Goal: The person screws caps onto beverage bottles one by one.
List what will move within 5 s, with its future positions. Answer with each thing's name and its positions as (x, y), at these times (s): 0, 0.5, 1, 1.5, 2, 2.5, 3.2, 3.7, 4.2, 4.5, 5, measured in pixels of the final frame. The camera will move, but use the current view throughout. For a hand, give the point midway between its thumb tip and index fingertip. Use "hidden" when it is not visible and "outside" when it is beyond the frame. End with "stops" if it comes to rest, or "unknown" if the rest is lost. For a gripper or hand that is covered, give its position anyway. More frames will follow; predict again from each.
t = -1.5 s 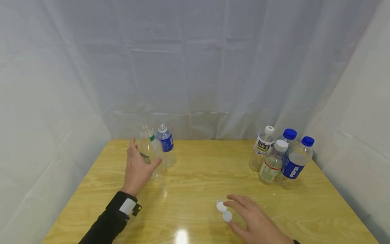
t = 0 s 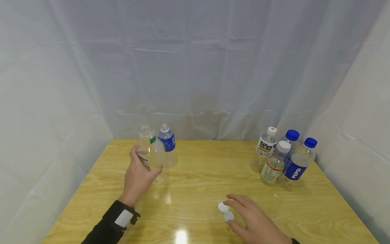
clear bottle with green and white label: (151, 155) (157, 162) (165, 173) (174, 189) (179, 197) (180, 200) (182, 200) (182, 200) (185, 201) (187, 202) (190, 203)
wide white bottle cap: (223, 207) (223, 207) (223, 207) (223, 207) (223, 207) (223, 207) (222, 207) (220, 206) (222, 203) (224, 201) (227, 187)
left hand: (146, 154) (154, 162) (161, 172) (169, 188) (173, 196) (173, 199) (174, 200) (174, 200) (176, 201) (177, 201) (180, 203)
right hand: (219, 209) (219, 208) (220, 207) (219, 205) (216, 202) (213, 200) (210, 205) (211, 203) (211, 200) (211, 199) (221, 191)

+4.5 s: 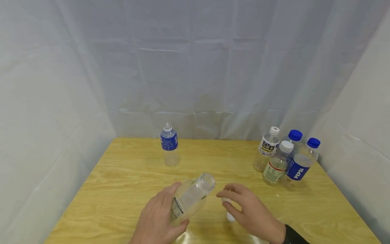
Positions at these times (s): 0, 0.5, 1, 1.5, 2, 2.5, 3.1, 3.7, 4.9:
clear bottle with green and white label: (190, 200) (192, 201) (196, 205) (198, 206) (198, 207) (201, 210) (200, 209) (201, 208) (202, 203)
wide white bottle cap: (226, 200) (230, 186) (223, 187) (227, 193) (226, 198) (230, 201) (230, 202) (232, 199) (230, 192)
left hand: (180, 199) (182, 201) (187, 204) (186, 205) (186, 207) (189, 209) (188, 207) (191, 207) (192, 201)
right hand: (214, 198) (224, 190) (219, 192) (215, 191) (214, 196) (222, 198) (217, 201) (220, 199) (216, 188)

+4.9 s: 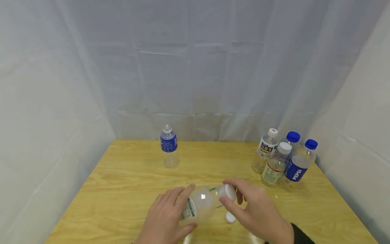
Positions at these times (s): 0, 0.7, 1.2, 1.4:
clear bottle with green and white label: (201, 204) (223, 179) (242, 165) (248, 163)
wide white bottle cap: (229, 192) (252, 159) (260, 145) (263, 142)
left hand: (192, 202) (187, 202) (183, 207) (183, 208)
right hand: (215, 189) (239, 157) (248, 143) (251, 139)

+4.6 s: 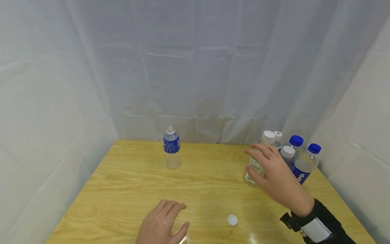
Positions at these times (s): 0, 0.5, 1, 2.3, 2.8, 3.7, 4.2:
left hand: (183, 213) (184, 213) (185, 213) (167, 167) (159, 151) (165, 152) (168, 154)
right hand: (239, 158) (232, 176) (228, 191) (223, 202) (223, 203) (224, 206) (225, 208)

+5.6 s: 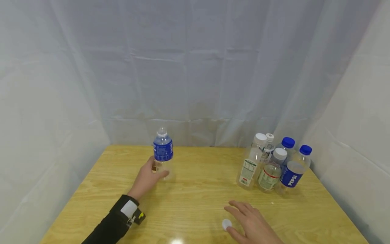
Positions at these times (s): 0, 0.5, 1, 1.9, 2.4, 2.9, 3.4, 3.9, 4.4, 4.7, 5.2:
blue-label Pocari Sweat bottle: (163, 153) (170, 160) (173, 169) (177, 196) (179, 205) (180, 209) (180, 209) (181, 209) stops
left hand: (161, 161) (165, 171) (167, 177) (168, 198) (169, 207) (168, 211) stops
right hand: (218, 213) (218, 214) (219, 214) (217, 215) (217, 216) (215, 220) (213, 224) (214, 229) (217, 230) (216, 228) (214, 217)

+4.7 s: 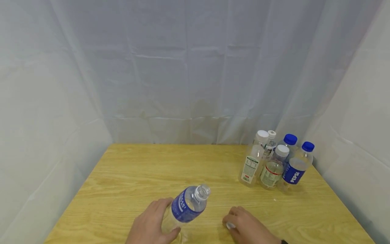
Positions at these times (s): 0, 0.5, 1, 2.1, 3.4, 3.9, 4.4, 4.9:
blue-label Pocari Sweat bottle: (185, 208) (187, 209) (188, 210) (193, 213) (195, 218) stops
small white cap with blue top: (230, 225) (230, 216) (229, 204) (218, 199) (224, 210) stops
left hand: (173, 211) (174, 213) (175, 213) (177, 214) (177, 218) stops
right hand: (219, 225) (217, 215) (218, 205) (211, 197) (212, 211) (218, 210) (215, 210) (215, 204)

